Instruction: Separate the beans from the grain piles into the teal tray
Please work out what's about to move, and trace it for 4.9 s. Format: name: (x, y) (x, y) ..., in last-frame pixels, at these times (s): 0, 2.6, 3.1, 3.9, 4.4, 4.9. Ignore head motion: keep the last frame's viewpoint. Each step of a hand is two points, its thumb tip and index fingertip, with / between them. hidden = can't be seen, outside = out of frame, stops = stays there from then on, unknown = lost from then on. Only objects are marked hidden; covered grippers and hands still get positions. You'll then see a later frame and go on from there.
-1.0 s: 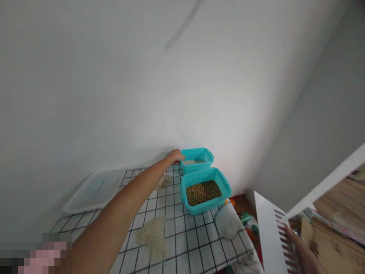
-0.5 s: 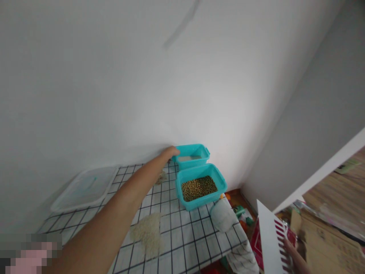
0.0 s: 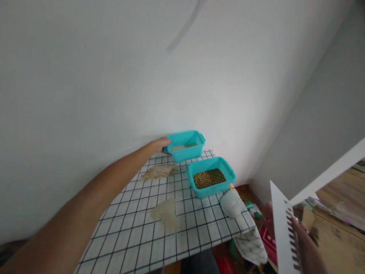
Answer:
teal tray with white rice: (185, 145) outside outside outside outside outside
white slotted card: (285, 231) (154, 202) (149, 225) (159, 236) (157, 231) (148, 252)
pile of white rice: (166, 214) (166, 214) (173, 227) (171, 229) (170, 231) (162, 253)
left hand: (177, 142)/(177, 144) outside outside outside outside outside
right hand: (287, 223)/(274, 216) (166, 205)/(156, 199) (169, 222)/(155, 222) (181, 231)/(164, 231) (178, 231)/(164, 228) (166, 266)/(155, 250)

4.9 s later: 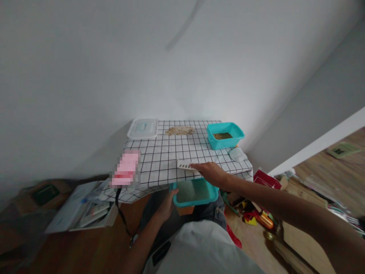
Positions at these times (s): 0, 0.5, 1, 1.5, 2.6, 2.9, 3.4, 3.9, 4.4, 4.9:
teal tray with white rice: (194, 193) (193, 194) (195, 192) (195, 192) (195, 192) (193, 192) (186, 193) (187, 194) (187, 193) (191, 193)
white slotted card: (186, 164) (184, 167) (180, 146) (183, 163) (189, 177) (185, 163) (176, 168) (183, 180) (181, 168) (188, 156)
left hand: (179, 189)/(182, 188) (178, 188)/(183, 185) (178, 191)/(181, 189) (177, 189)/(183, 187) (177, 189)/(183, 188) (176, 191)/(181, 191) (172, 200)/(170, 193) (174, 199)/(171, 193) (175, 202)/(171, 194) (175, 194)/(177, 192)
right hand: (199, 170)/(190, 165) (195, 176)/(187, 167) (188, 147)/(181, 144) (196, 160)/(185, 160) (207, 176)/(195, 174) (196, 163)/(186, 161) (191, 165)/(179, 166) (198, 178)/(186, 178) (199, 168)/(187, 166) (202, 161)/(192, 157)

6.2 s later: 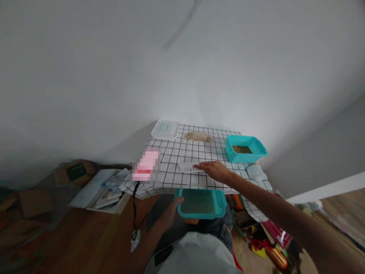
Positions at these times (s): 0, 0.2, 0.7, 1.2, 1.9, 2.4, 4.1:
teal tray with white rice: (201, 204) (199, 203) (199, 205) (197, 204) (199, 213) (186, 228) (232, 128)
white slotted card: (189, 167) (192, 178) (196, 189) (191, 178) (225, 175) (256, 190) (257, 122)
left hand: (185, 198)/(188, 199) (185, 203)/(185, 200) (186, 203)/(186, 199) (185, 210)/(182, 200) (182, 216)/(180, 211) (158, 217)/(166, 219) (223, 120)/(217, 119)
right hand: (205, 169)/(194, 165) (208, 179)/(197, 176) (215, 190)/(201, 185) (207, 182)/(196, 177) (232, 183)/(224, 171) (270, 202)/(260, 192) (262, 126)/(258, 126)

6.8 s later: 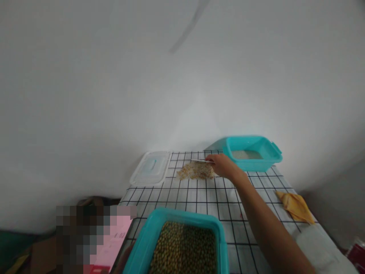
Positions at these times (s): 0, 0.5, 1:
right hand: (212, 163)/(205, 161) (212, 169)/(201, 166) (213, 172)/(208, 173)

